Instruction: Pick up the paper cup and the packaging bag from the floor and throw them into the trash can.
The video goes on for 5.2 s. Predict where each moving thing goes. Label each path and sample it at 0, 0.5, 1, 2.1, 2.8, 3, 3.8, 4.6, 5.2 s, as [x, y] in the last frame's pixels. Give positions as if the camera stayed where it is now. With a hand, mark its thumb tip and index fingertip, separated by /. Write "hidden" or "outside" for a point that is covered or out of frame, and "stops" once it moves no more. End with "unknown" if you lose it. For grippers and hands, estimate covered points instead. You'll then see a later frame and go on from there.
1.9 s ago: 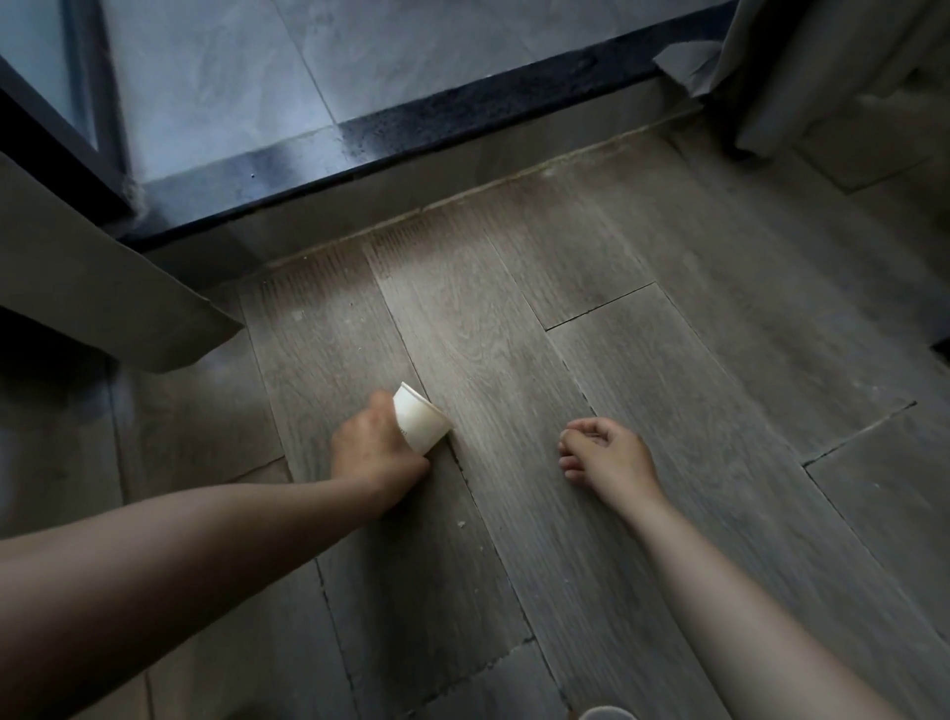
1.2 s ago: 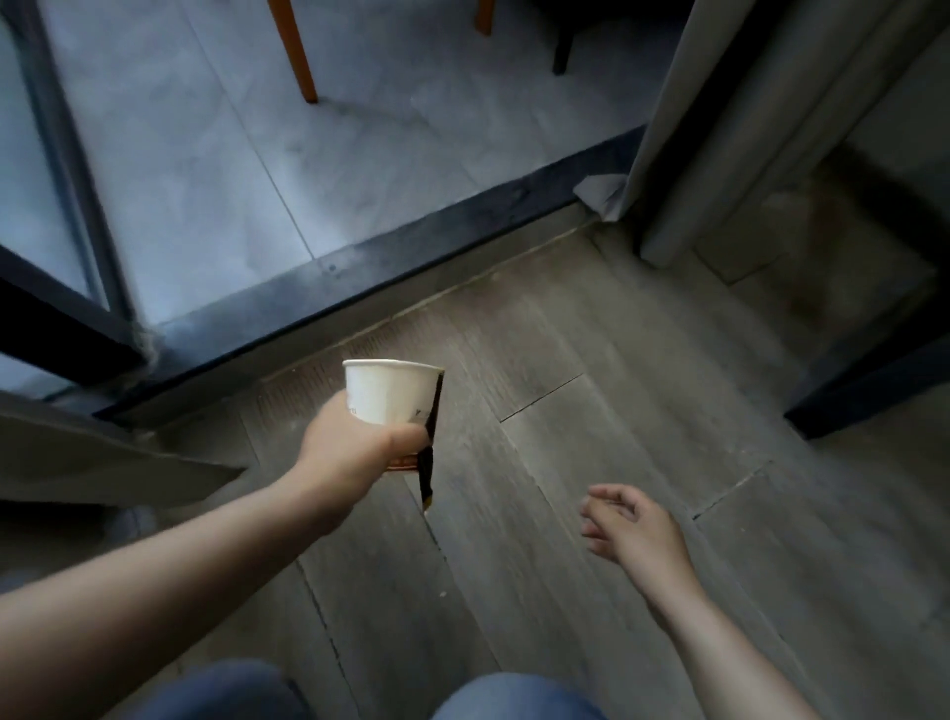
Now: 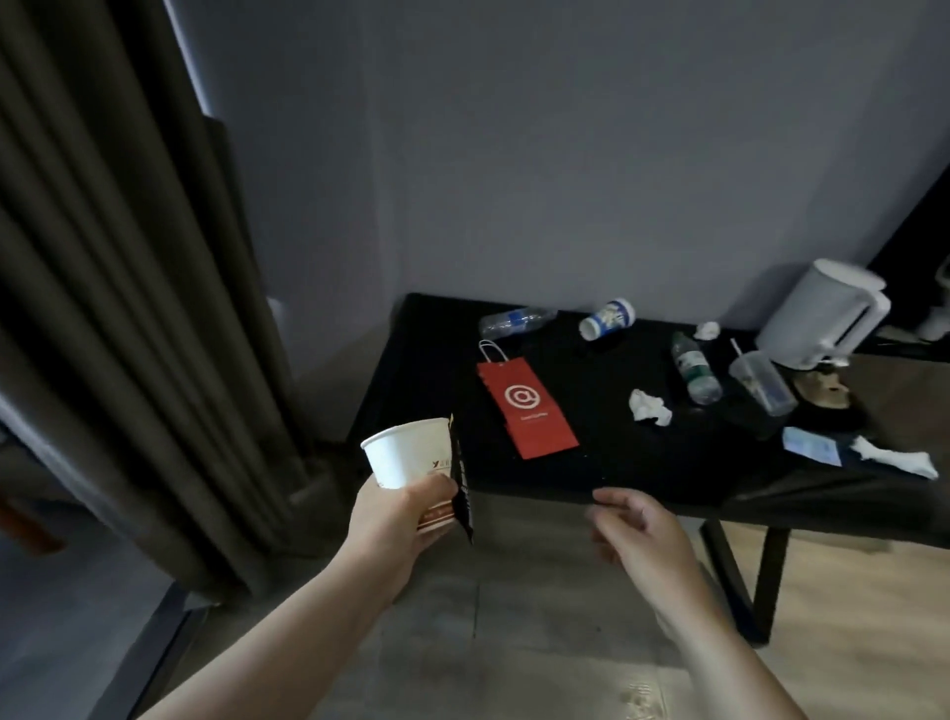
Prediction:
white paper cup with black wrapper: [414, 466] [459, 371] [443, 332] [481, 310] [680, 335] [818, 365] outside outside outside
red paper coffee bag: [525, 407] [525, 407] [522, 390] [553, 396] [817, 427] outside outside outside outside
left hand: [447, 490]/[444, 472] [486, 386]/[481, 376] [463, 341]/[460, 336] [497, 318]/[497, 316] [696, 355]/[700, 353] [838, 391]/[841, 395] outside outside outside
right hand: [589, 509]/[589, 494] [599, 447]/[603, 438] [534, 401]/[544, 392] [526, 370]/[575, 365] [750, 372]/[858, 407] [922, 444]/outside outside outside outside

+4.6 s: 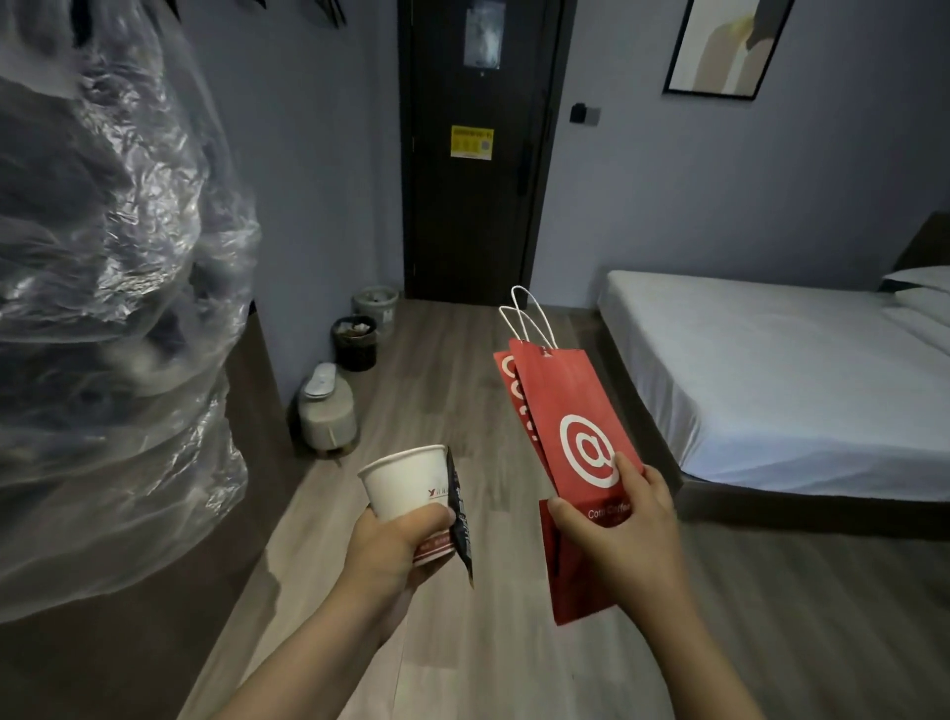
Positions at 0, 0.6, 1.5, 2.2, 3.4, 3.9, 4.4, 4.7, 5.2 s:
white paper cup with black wrapper: [411, 494] [450, 322] [426, 230] [383, 208] [344, 234] [344, 289] [340, 311] [340, 314] [347, 317]
red paper coffee bag: [586, 468] [550, 313] [487, 219] [435, 208] [379, 246] [368, 298] [362, 320] stops
left hand: [451, 521]/[449, 498] [474, 328]/[469, 324] [442, 231]/[437, 232] [395, 206]/[392, 214] [352, 240]/[346, 239] [352, 296]/[345, 294] [348, 315]/[339, 319] stops
right hand: [551, 499]/[619, 446] [531, 325]/[566, 304] [480, 226]/[490, 219] [429, 206]/[436, 209] [369, 240]/[378, 253] [357, 291]/[368, 303] [354, 314]/[370, 322] [361, 321]/[367, 323] [368, 311]/[372, 312]

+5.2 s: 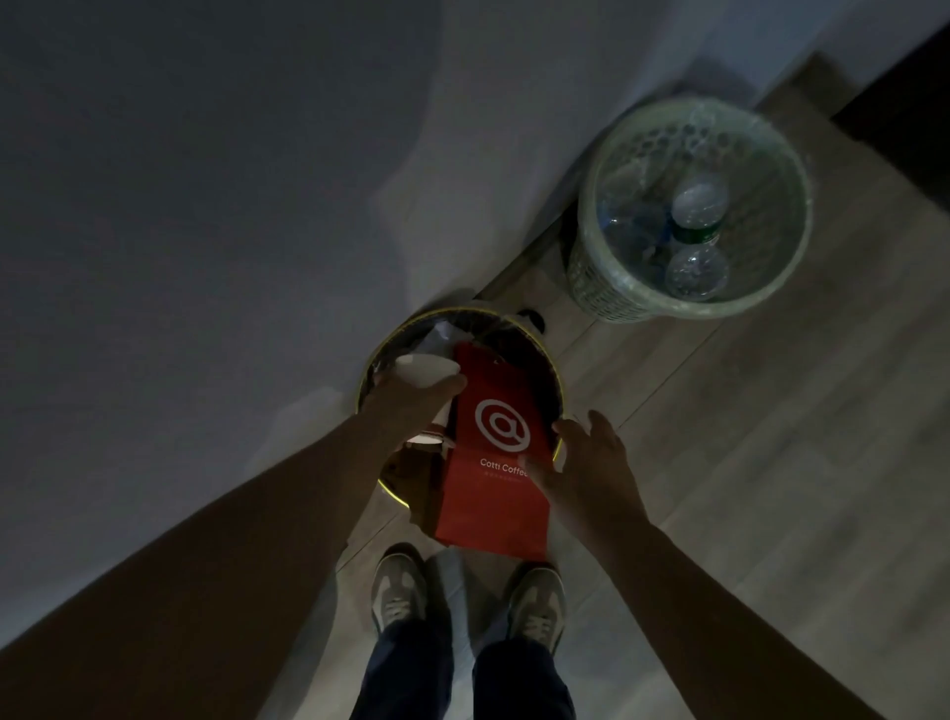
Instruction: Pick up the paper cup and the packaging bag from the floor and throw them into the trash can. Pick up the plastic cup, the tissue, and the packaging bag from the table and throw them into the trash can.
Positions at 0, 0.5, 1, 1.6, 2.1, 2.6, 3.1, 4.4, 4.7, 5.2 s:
white paper cup with black wrapper: [426, 389] [427, 368] [427, 368] hidden hidden hidden hidden hidden hidden hidden
left hand: [468, 378]/[405, 371] [422, 426]/[399, 422] unknown
right hand: [522, 449]/[557, 411] [553, 473]/[580, 420] unknown

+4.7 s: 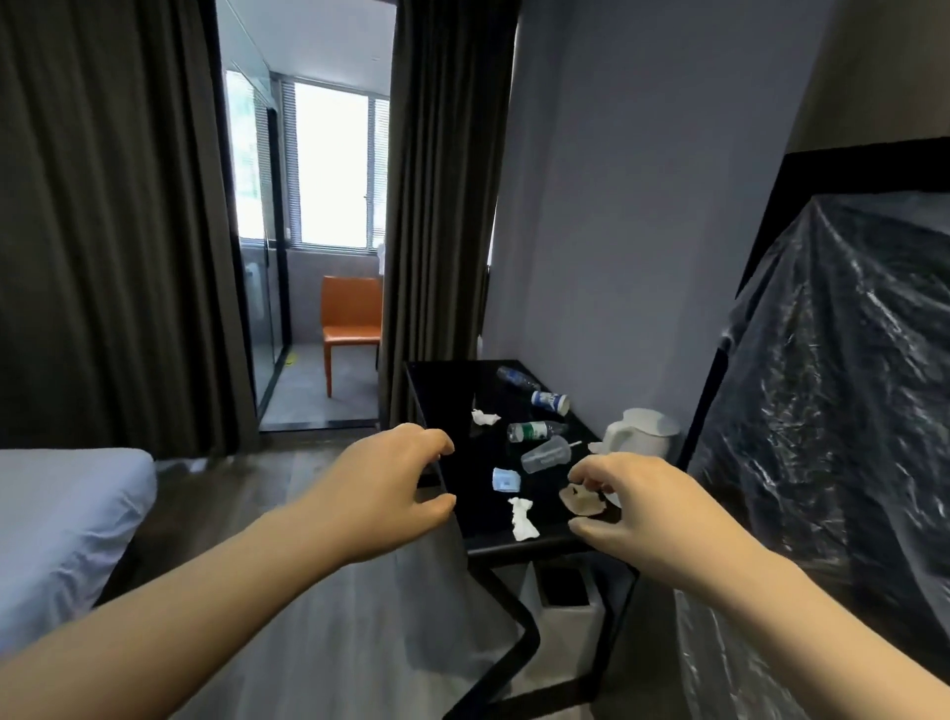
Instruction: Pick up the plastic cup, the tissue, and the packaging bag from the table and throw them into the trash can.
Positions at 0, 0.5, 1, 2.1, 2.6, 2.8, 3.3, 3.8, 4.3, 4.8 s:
light blue plastic packet: [506, 480] [506, 480] [506, 480] [509, 479] [504, 494] [503, 492] [517, 485] [527, 495] [519, 501] [579, 491]
long crumpled white tissue: [522, 518] [522, 518] [522, 518] [522, 518] [519, 510] [525, 505] [540, 507] [548, 492] [544, 516] [550, 511]
left hand: [464, 486]/[466, 434] [461, 419]/[464, 398] [473, 416]/[480, 406] [509, 465]/[516, 459] [503, 480]/[522, 474] [504, 477]/[517, 473] [522, 472]/[521, 465] [533, 458]/[538, 460] [553, 453]/[548, 436] [551, 463]/[550, 448]
right hand: [567, 515]/[562, 479] [531, 444]/[533, 426] [528, 447]/[538, 437] [526, 497]/[541, 497] [530, 496]/[535, 508] [537, 491]/[534, 505] [549, 497]/[548, 503] [538, 484]/[554, 488] [516, 488]/[538, 486] [578, 482]/[590, 476]

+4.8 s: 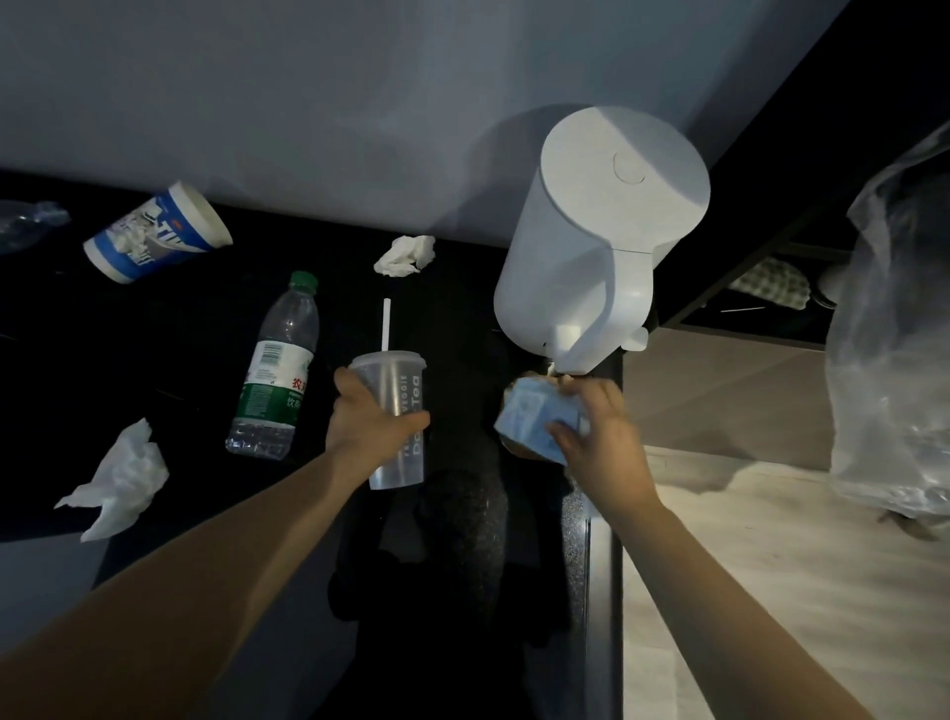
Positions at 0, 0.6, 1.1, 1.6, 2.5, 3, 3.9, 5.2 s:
clear plastic cup with straw: [392, 419] [391, 420] [391, 450] outside hidden hidden outside outside
light blue plastic packet: [539, 416] [513, 408] [569, 453] outside hidden hidden outside outside
long crumpled white tissue: [565, 516] [554, 490] [564, 587] outside hidden hidden hidden hidden
brown cardboard cup holder: [521, 430] [519, 436] [543, 507] outside hidden hidden outside outside
left hand: [424, 415]/[362, 376] [422, 414]/[358, 374] [425, 453]/[376, 363] outside unknown
right hand: [554, 426]/[558, 392] [502, 433]/[537, 381] [533, 487]/[584, 450] outside unknown

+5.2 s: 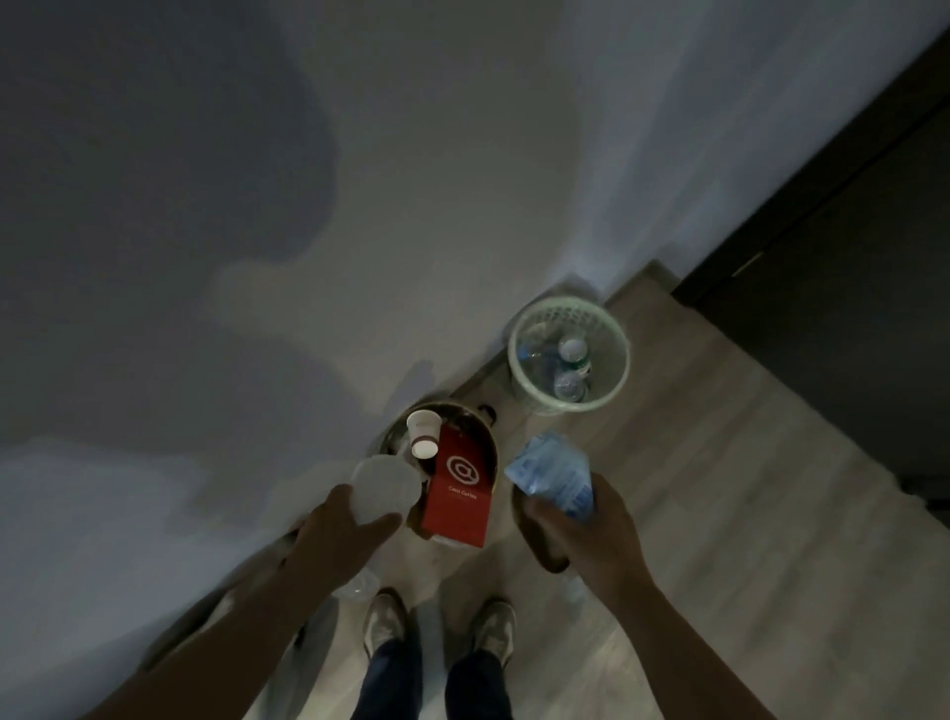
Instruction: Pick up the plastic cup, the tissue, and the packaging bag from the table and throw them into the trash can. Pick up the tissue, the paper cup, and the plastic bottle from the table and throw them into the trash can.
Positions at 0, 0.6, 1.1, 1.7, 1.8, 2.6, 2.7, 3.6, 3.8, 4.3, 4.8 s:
clear plastic cup with straw: [374, 520] [402, 481] [404, 474] [388, 489] [388, 489] hidden hidden hidden hidden hidden hidden
light blue plastic packet: [552, 474] [458, 440] [453, 440] [436, 445] [436, 445] hidden hidden hidden hidden hidden hidden
brown cardboard cup holder: [539, 528] [449, 470] [450, 471] hidden hidden hidden hidden hidden hidden hidden hidden
left hand: [398, 511]/[360, 490] [413, 486]/[397, 478] [416, 476]/[384, 467] [377, 498]/[364, 466] [360, 498]/[344, 459] unknown
right hand: [527, 502]/[543, 491] [445, 451]/[466, 451] [442, 454]/[472, 438] [465, 484]/[465, 453] [464, 473]/[463, 444] unknown

